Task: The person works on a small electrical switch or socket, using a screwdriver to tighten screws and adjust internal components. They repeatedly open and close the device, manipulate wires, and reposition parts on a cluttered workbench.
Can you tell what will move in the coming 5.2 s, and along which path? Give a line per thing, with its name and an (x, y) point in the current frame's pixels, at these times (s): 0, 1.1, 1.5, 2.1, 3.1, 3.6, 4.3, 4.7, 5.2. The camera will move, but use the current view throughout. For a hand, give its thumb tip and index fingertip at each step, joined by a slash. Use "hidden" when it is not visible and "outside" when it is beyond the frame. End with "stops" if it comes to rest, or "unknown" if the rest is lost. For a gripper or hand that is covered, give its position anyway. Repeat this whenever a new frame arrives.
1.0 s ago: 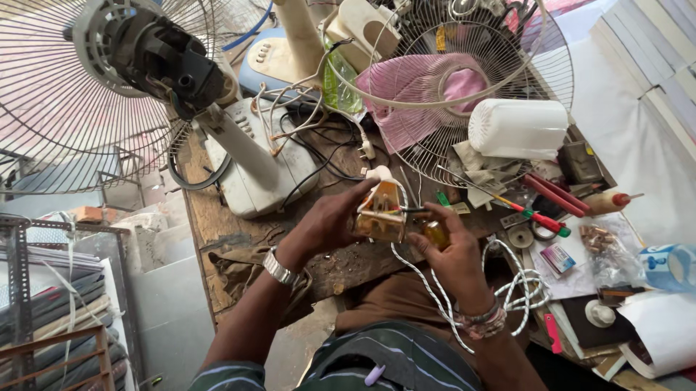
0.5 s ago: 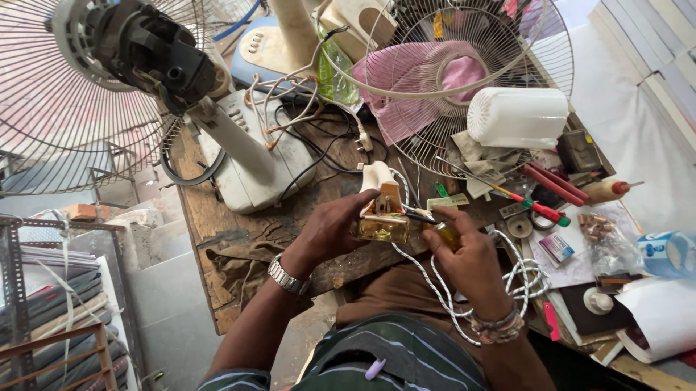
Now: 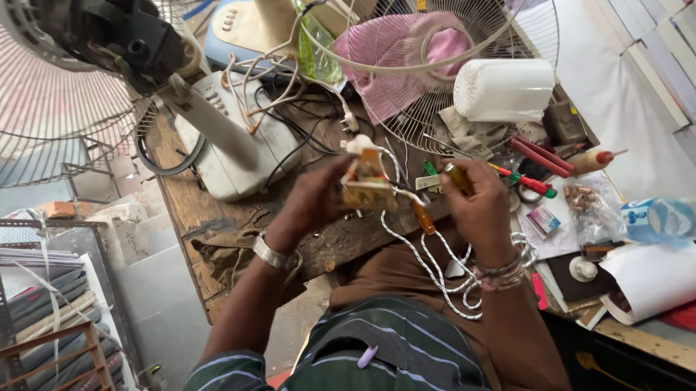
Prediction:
orange and white electrical socket device: (368, 179) (368, 152) (369, 152) (367, 152) (368, 162) (377, 179) stops
yellow-handled screwdriver: (458, 178) (388, 202) (372, 207) (375, 205) (376, 212) (424, 189) (421, 180) (400, 170) (397, 172)
left hand: (361, 209)/(355, 158) (361, 178)/(351, 125) (364, 179)/(354, 124) (363, 178)/(352, 123) (365, 188)/(355, 137) (374, 208)/(374, 164) (369, 207)/(378, 170) stops
right hand: (443, 180)/(450, 168) (369, 206)/(369, 195) (374, 208)/(368, 200) (372, 208)/(372, 200) (375, 217)/(374, 208) (427, 197)/(414, 182) (398, 187)/(397, 176) (387, 181)/(378, 175) (382, 186)/(375, 179)

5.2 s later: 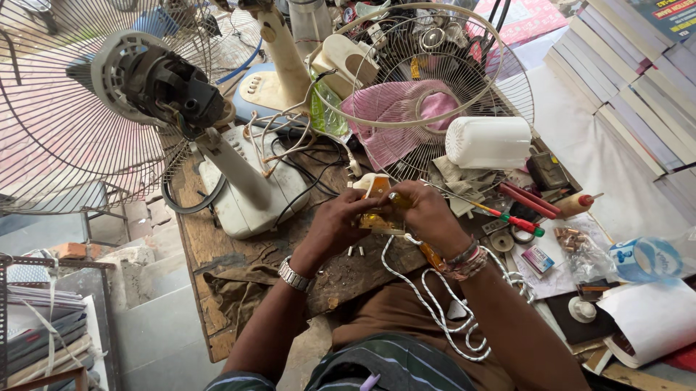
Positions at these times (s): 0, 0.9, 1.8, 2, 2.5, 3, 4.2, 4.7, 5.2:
yellow-handled screwdriver: (399, 200) (399, 206) (399, 200) (398, 201) (401, 203) (396, 203) (401, 220) stops
left hand: (378, 232)/(383, 202) (378, 234)/(386, 203) (376, 236)/(385, 203) (378, 236)/(387, 203) (382, 237)/(378, 201) (377, 237)/(370, 193) stops
right hand: (385, 212)/(380, 206) (383, 214)/(391, 206) (384, 213)/(393, 206) (386, 215)/(395, 209) (386, 214)/(386, 213) (390, 212)/(391, 194) (392, 228)/(408, 217) stops

